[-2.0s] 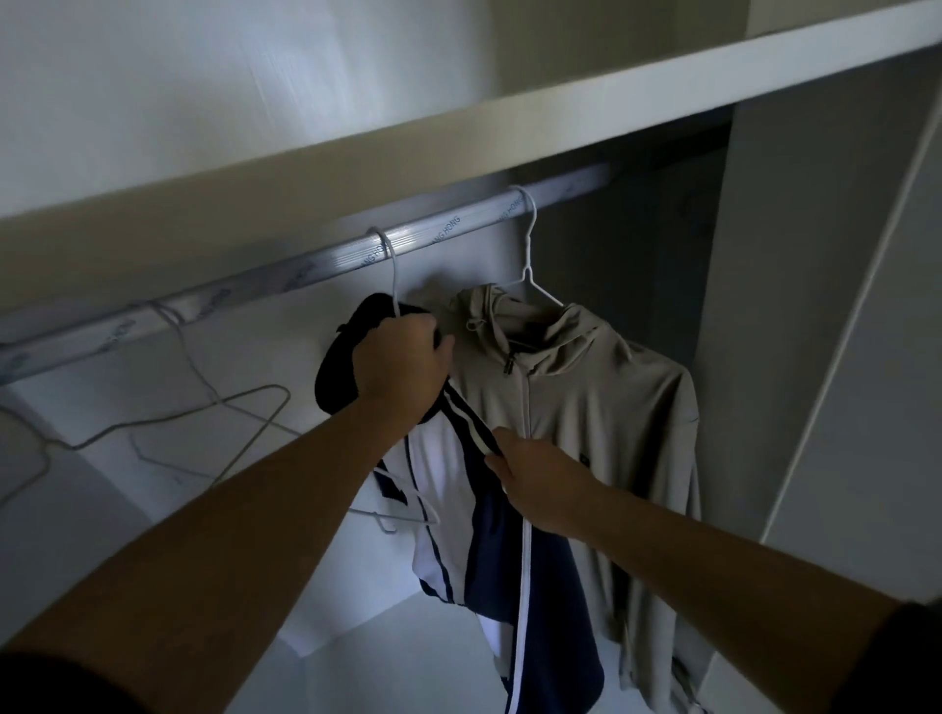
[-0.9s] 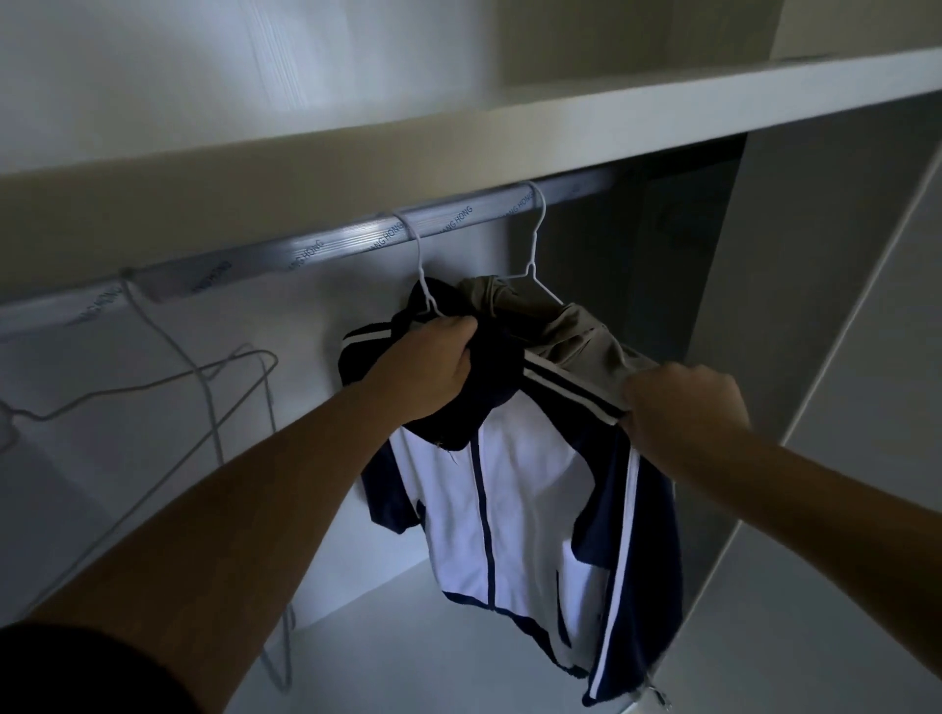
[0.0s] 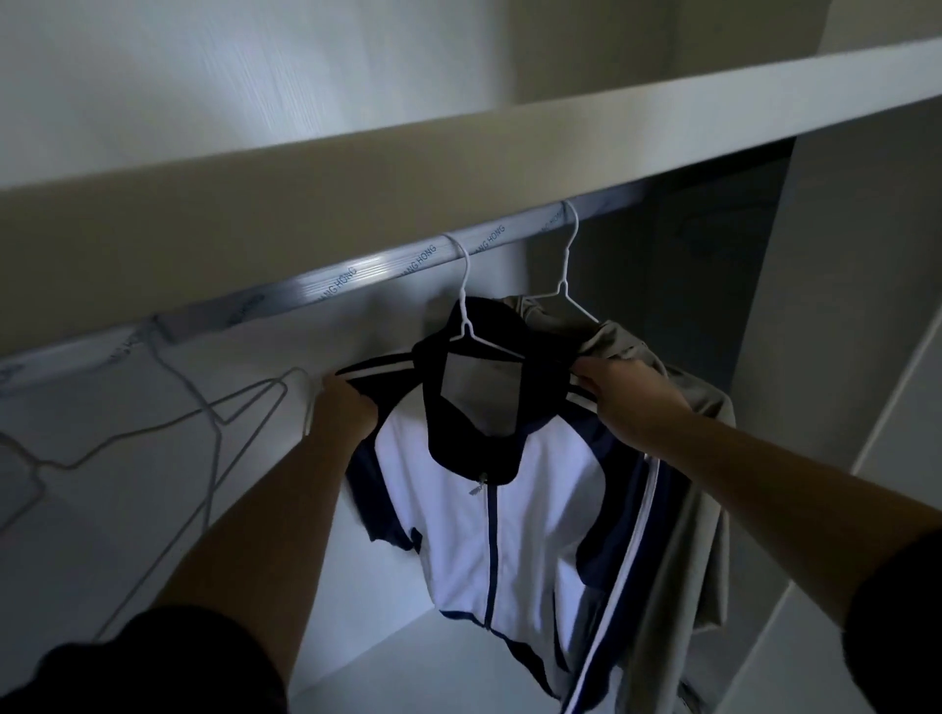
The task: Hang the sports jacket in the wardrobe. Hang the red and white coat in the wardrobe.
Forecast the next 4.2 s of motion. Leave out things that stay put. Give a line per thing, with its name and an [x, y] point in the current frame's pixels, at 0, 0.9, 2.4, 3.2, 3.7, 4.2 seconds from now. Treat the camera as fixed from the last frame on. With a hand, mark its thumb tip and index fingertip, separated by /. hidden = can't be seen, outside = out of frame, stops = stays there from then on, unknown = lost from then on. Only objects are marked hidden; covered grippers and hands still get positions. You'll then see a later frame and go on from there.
navy and white sports jacket: [508, 508] [530, 519] hidden hidden hidden hidden
left hand: [357, 402]/[332, 384] [348, 450]/[358, 466] unknown
right hand: [583, 382]/[568, 382] [595, 379]/[584, 370] unknown

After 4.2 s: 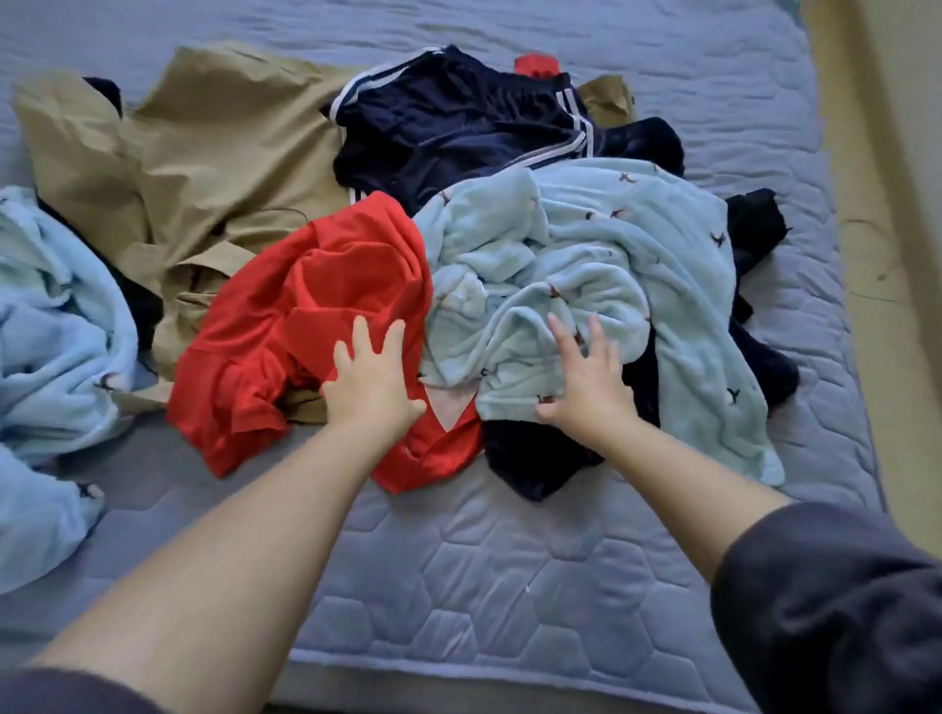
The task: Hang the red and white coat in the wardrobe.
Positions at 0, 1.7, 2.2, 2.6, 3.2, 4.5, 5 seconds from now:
red and white jacket: [439, 434] [439, 434] [439, 434] [439, 434] [430, 345] hidden hidden
light blue patterned fleece top: [581, 294] [313, 327] [273, 349] outside hidden hidden hidden
red garment: [309, 317] [79, 322] hidden hidden hidden hidden hidden
left hand: [427, 406]/[399, 321] [192, 292]/[169, 280] [423, 379]/[447, 339] unknown
right hand: [533, 407]/[550, 316] [350, 365]/[333, 360] [516, 407]/[492, 352] [537, 394]/[528, 376] [488, 340]/[478, 355] unknown

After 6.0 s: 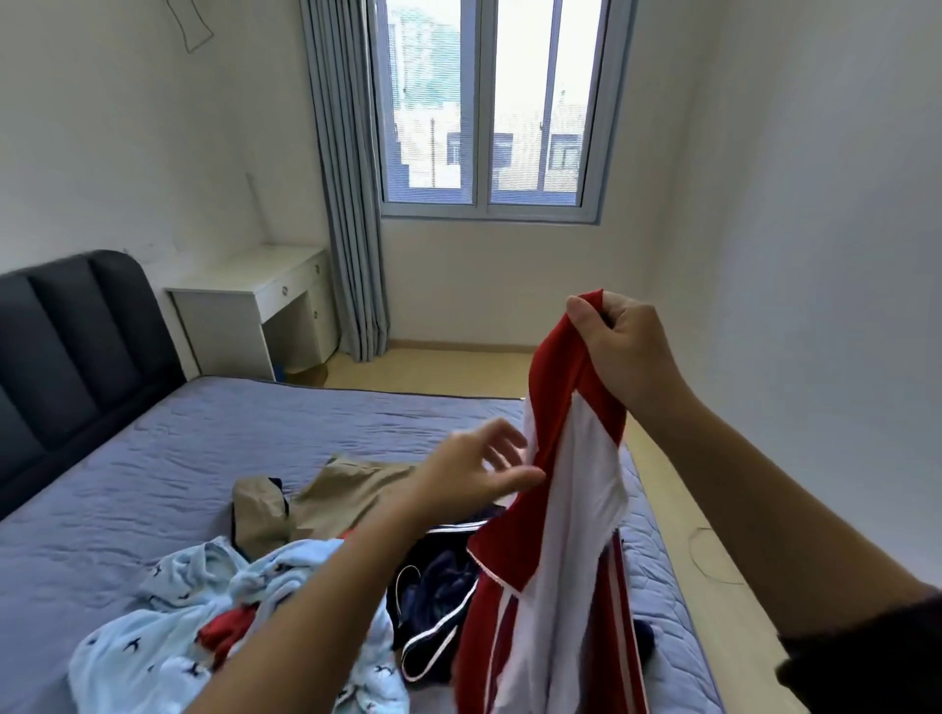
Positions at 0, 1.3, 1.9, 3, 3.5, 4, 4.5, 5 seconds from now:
red and white jacket: [559, 537] [510, 502] [553, 473] [513, 592] [513, 592] [513, 597] [517, 598] [516, 610]
left hand: [545, 475]/[526, 455] [420, 376]/[422, 395] [456, 235]/[492, 234] outside [518, 693]/[518, 699] [523, 658]/[524, 666] [521, 669]/[515, 679] [517, 683]/[513, 694]
right hand: [571, 298]/[566, 326] [641, 399]/[624, 412] [744, 238]/[709, 231] [559, 711]/[550, 704] [550, 654]/[550, 659] [545, 639]/[550, 647] [545, 653]/[547, 658] [537, 688]/[535, 688]

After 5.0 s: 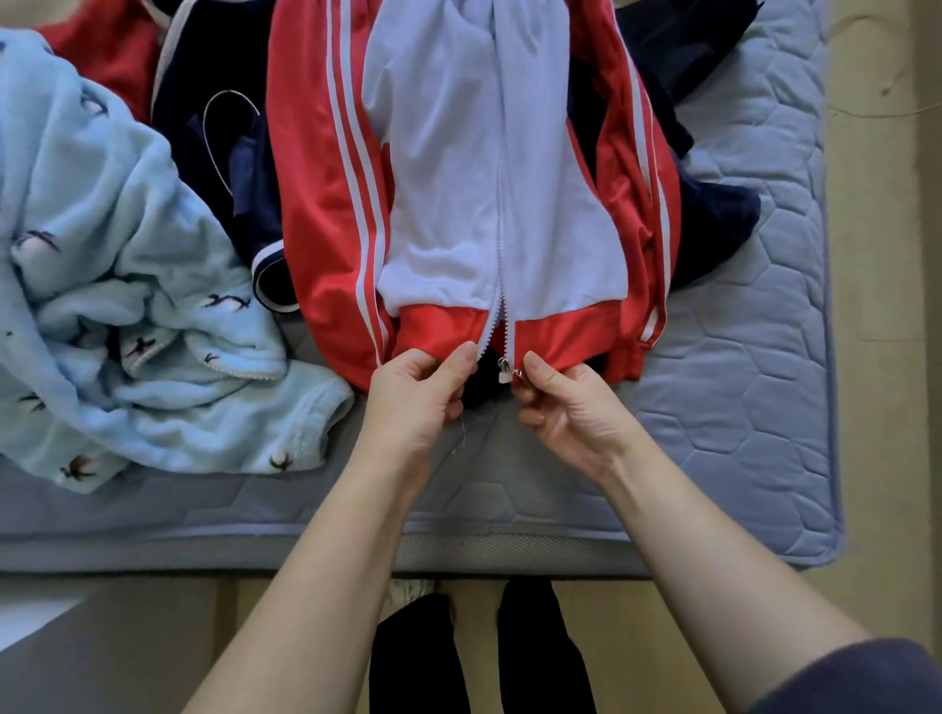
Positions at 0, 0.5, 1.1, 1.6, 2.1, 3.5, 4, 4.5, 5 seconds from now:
red and white jacket: [478, 184] [477, 191] [484, 186] [483, 189] [481, 198] [462, 148] [463, 143] [461, 155] [468, 170]
left hand: [472, 344]/[461, 371] [476, 346]/[459, 360] [514, 334]/[493, 352] [509, 334]/[496, 363] [506, 353]/[471, 376] [433, 403]/[391, 445] [451, 368]/[437, 393] [452, 377]/[408, 327] [464, 347]/[438, 369]
right hand: [519, 355]/[513, 360] [531, 361]/[525, 358] [541, 345]/[549, 330] [537, 339]/[552, 330] [541, 345]/[558, 341] [479, 331]/[470, 329] [484, 336]/[489, 341] [527, 221]/[525, 224] [536, 161]/[541, 158]

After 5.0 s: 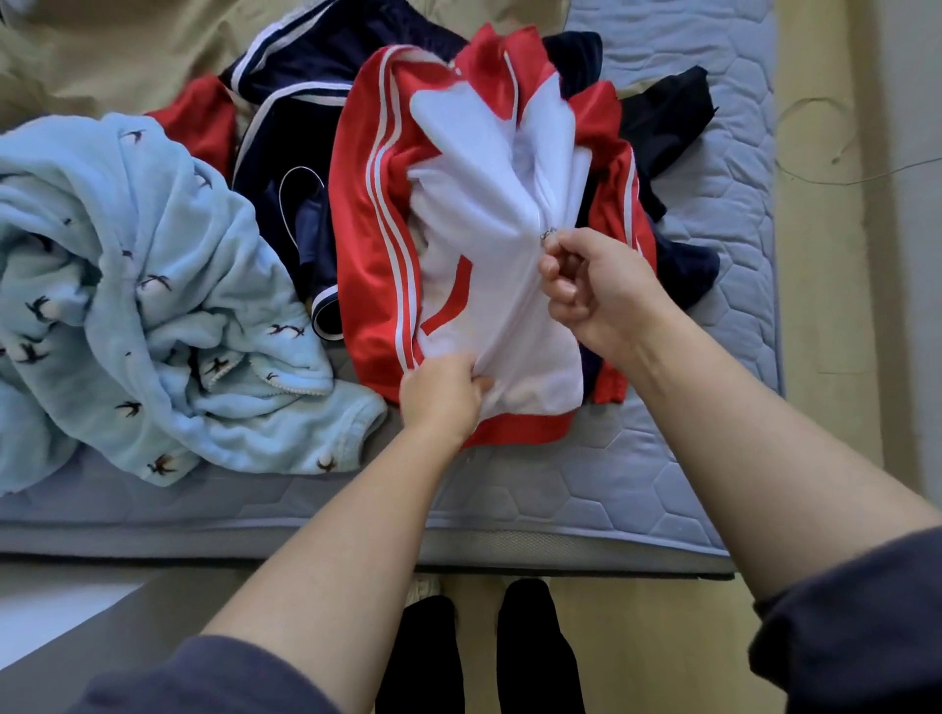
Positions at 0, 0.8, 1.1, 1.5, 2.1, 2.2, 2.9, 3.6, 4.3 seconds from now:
red and white jacket: [493, 243] [498, 261] [494, 271] [509, 289] [531, 289] [525, 293] hidden hidden hidden
left hand: [486, 372]/[467, 388] [510, 332]/[494, 339] [470, 381]/[451, 394] [484, 193]/[483, 208] [493, 255]/[514, 245] [473, 260]/[486, 249] unknown
right hand: [545, 249]/[550, 251] [554, 249]/[550, 260] [548, 272]/[543, 280] [557, 293]/[555, 312] [577, 365]/[563, 382] [597, 327]/[589, 331] unknown

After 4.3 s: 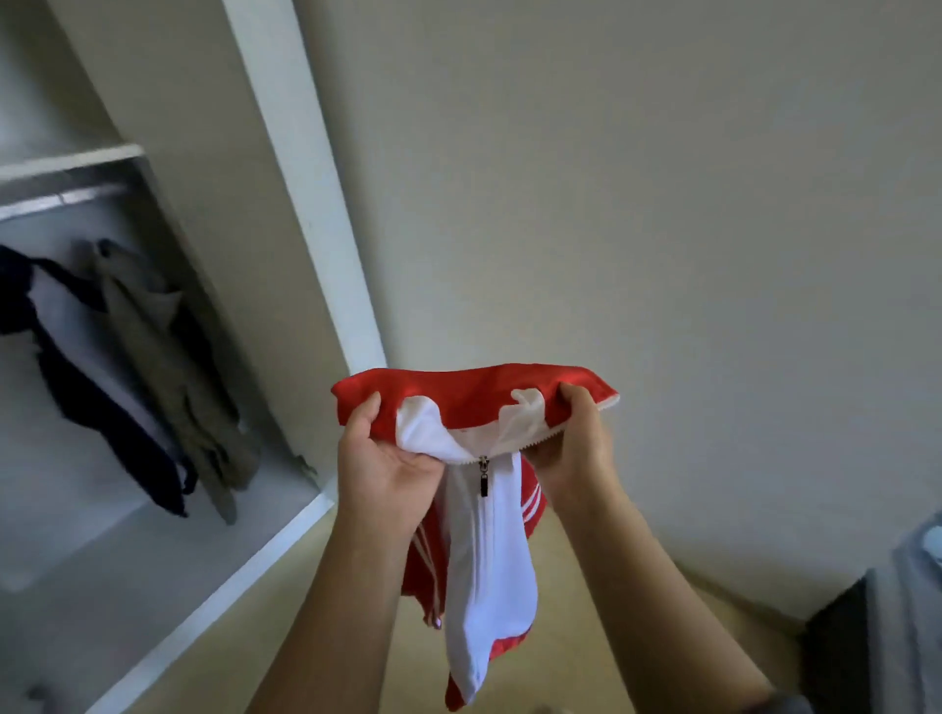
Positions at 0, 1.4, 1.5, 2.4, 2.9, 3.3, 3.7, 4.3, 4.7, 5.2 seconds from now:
white wire hanger: hidden outside outside outside [75, 316] [50, 238] [55, 333] [13, 350] [17, 375] [77, 379]
red and white jacket: [474, 493] outside outside outside [35, 457] [118, 442] [94, 412] [31, 442] [56, 434] [95, 430]
left hand: [390, 390]/[408, 380] outside outside outside outside [33, 331]/[63, 346] outside outside outside outside
right hand: [551, 389]/[529, 390] outside outside outside [85, 285]/[73, 300] [115, 225]/[96, 246] [133, 341]/[131, 366] [90, 375]/[91, 397] [95, 375]/[104, 398] [150, 380]/[147, 402]

